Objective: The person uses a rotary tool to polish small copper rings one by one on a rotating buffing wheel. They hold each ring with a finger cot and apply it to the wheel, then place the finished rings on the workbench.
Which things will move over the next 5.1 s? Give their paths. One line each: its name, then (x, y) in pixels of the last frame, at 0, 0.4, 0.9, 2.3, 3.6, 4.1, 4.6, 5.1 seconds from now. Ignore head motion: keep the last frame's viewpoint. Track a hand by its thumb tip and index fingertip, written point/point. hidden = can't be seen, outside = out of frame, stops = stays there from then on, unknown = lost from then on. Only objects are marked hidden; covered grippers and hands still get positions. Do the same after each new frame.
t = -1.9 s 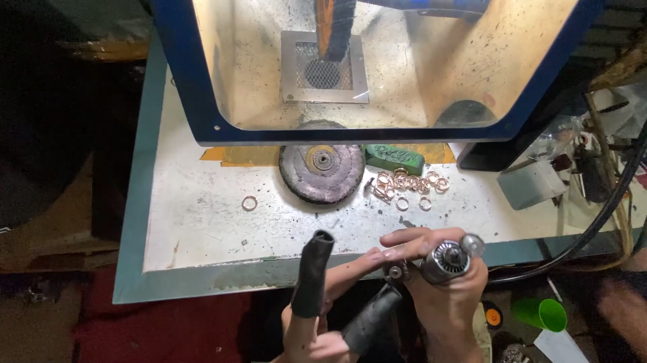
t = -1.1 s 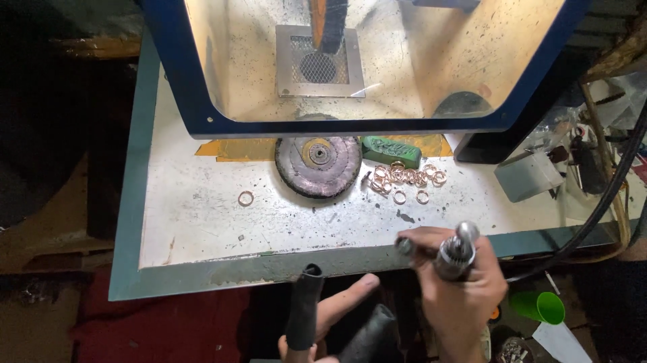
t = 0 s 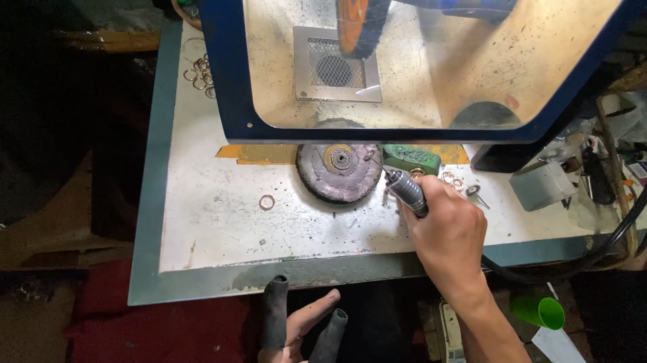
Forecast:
rotary tool handpiece: (407, 191) (476, 222) (511, 233) (494, 240) (429, 250) (412, 240) (397, 283) (403, 294)
small polishing wheel bit: (412, 215) (419, 227) (466, 255) (452, 219) (482, 207) stops
left hand: outside/(311, 295) (287, 342)/(329, 301) (292, 346)/(333, 304) (274, 350)/(314, 304) (327, 299)/(301, 303) (293, 295)/(281, 255) (420, 305)/(391, 257) (419, 303)/(405, 258)
right hand: (399, 201)/(416, 186) (431, 222)/(440, 216) (457, 243)/(484, 243) (466, 232)/(478, 226) (403, 261)/(429, 237) (399, 247)/(413, 226) (419, 302)/(431, 274) (592, 205)/(613, 186)

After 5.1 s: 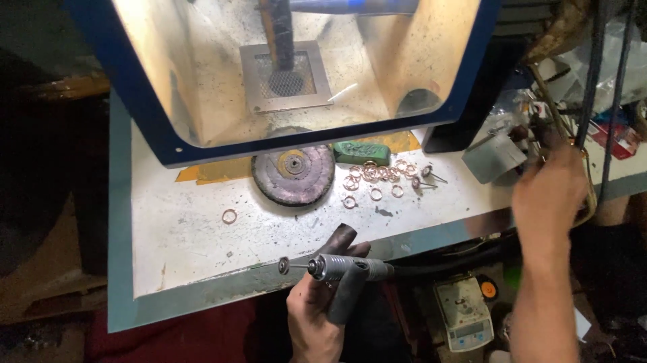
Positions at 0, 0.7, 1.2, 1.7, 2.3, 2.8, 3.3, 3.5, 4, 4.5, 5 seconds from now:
rotary tool handpiece: (346, 268) (346, 271) (345, 270) (339, 269) (341, 272) (366, 291) (365, 294) stops
small dark brush bit: hidden hidden hidden (443, 206) (460, 197) hidden hidden hidden hidden hidden hidden
left hand: (357, 274)/(347, 237) (354, 274)/(346, 239) (353, 273)/(344, 238) (345, 271)/(338, 239) (344, 273)/(336, 242) (371, 293)/(364, 267) (373, 295)/(368, 272) (372, 296)/(362, 267) (373, 300)/(364, 268) (378, 299)/(373, 275) (376, 298)/(366, 268)
right hand: (531, 161)/(545, 139) (541, 159)/(543, 154) (550, 145)/(568, 126) (469, 216)/(494, 228) (469, 197)/(517, 209) (545, 144)/(563, 122) (517, 134)/(514, 127) (513, 131)/(515, 130) (521, 126)/(535, 130) (531, 110)/(530, 99) (559, 103)/(555, 97)

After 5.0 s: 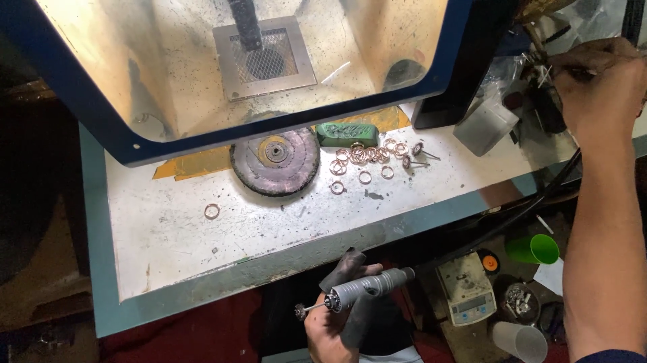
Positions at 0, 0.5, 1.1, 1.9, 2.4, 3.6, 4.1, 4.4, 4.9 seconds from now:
rotary tool handpiece: (364, 289) (368, 292) (351, 286) (328, 289) (408, 193) (294, 177) (295, 178) (308, 176) (385, 160)
copper ring: (338, 188) (338, 188) (338, 188) (338, 188) (338, 188) hidden hidden hidden (288, 190)
left hand: (370, 292)/(359, 260) (372, 294)/(362, 262) (363, 288)/(348, 253) (353, 305)/(331, 249) (257, 285)/(238, 237) (264, 202)/(275, 184) (268, 204)/(278, 193) (277, 203)/(278, 199) (275, 201)/(283, 197)
right hand: (562, 68)/(557, 61) (543, 71)/(547, 53) (364, 308)/(368, 246) (327, 282)/(332, 218) (386, 194)/(394, 168) (283, 188)/(289, 170) (283, 193)/(290, 171) (286, 196)/(306, 160) (372, 164)/(386, 145)

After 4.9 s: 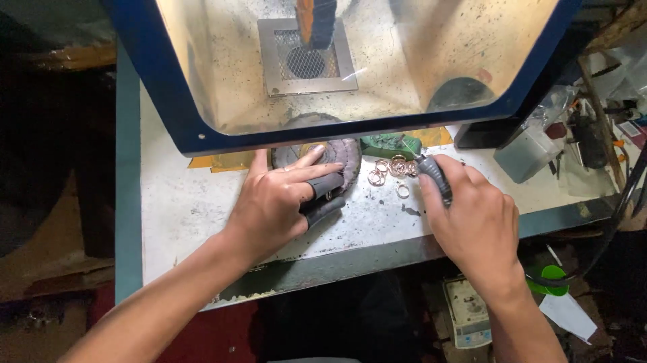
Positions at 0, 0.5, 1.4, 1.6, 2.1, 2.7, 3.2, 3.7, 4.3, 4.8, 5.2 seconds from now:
rotary tool handpiece: (435, 176) (429, 174) (380, 212) stops
left hand: (312, 204)/(322, 202) (314, 207)/(321, 203) (288, 208)/(302, 221) (289, 209)/(295, 227) (289, 209)/(313, 215) (291, 207)/(297, 224) (290, 209)/(296, 226) (290, 204)/(293, 223) (290, 208)/(293, 220) stops
right hand: (422, 179)/(436, 161) (420, 178)/(433, 159) (371, 224)/(380, 197) (368, 223)/(378, 195) (369, 223)/(376, 194) (369, 226)/(376, 196) (371, 221)/(376, 192) stops

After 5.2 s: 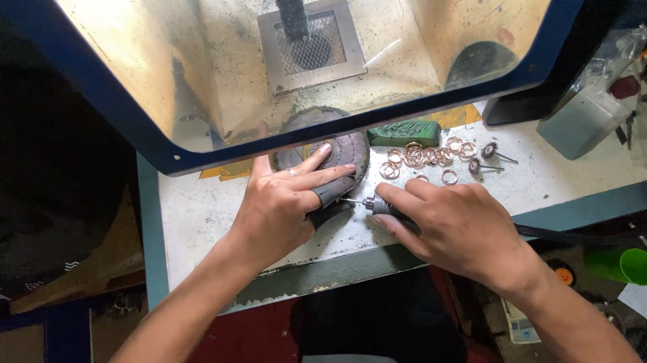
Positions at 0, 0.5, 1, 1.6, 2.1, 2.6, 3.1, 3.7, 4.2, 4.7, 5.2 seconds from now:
rotary tool handpiece: (386, 206) (386, 206) (387, 207) (428, 211) (437, 205) (431, 204) (444, 198) (388, 170) (353, 161) (351, 166) (356, 160)
copper ring: (340, 200) (339, 200) (341, 200) (338, 201) (288, 210) (236, 219) stops
left hand: (292, 213)/(295, 224) (295, 210)/(293, 227) (295, 209)/(294, 226) (293, 203)/(292, 229) (307, 217)/(308, 218) (265, 252)/(229, 245) (252, 242)/(239, 224) (284, 223)/(290, 217) (302, 214)/(315, 192) (310, 205)/(317, 178) (339, 206)/(331, 185)
right hand: (382, 222)/(381, 187) (381, 221)/(383, 188) (381, 222)/(384, 188) (412, 222)/(421, 189) (423, 220)/(440, 186) (418, 215)/(433, 185) (431, 210)/(439, 177) (385, 187)/(387, 152) (334, 193)/(336, 166) (335, 191)/(336, 169) (336, 184)/(339, 169)

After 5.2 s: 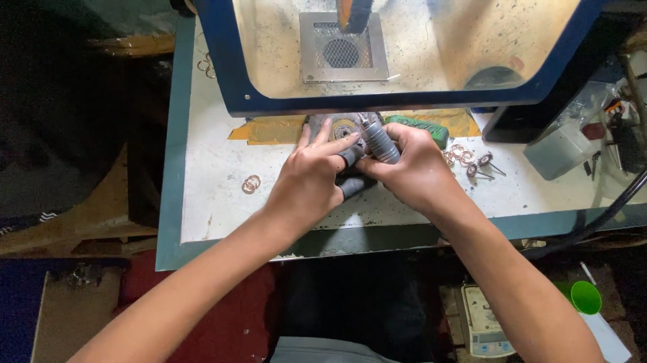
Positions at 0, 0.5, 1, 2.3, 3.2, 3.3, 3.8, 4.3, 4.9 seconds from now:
rotary tool handpiece: (380, 142) (427, 153) (466, 155) (388, 187) stops
left hand: (354, 183)/(350, 164) (330, 182)/(348, 170) (311, 182)/(319, 191) (304, 168)/(312, 190) (306, 168)/(316, 190) (306, 168)/(315, 190) (310, 166)/(320, 188) (321, 166)/(328, 184) (321, 165)/(326, 185)
right hand: (359, 160)/(363, 149) (407, 160)/(413, 147) (456, 156)/(466, 134) (378, 198)/(389, 173) (378, 199)/(387, 174) (379, 198)/(388, 175) (381, 198)/(386, 172) (381, 194)/(381, 166) (380, 195)/(381, 166)

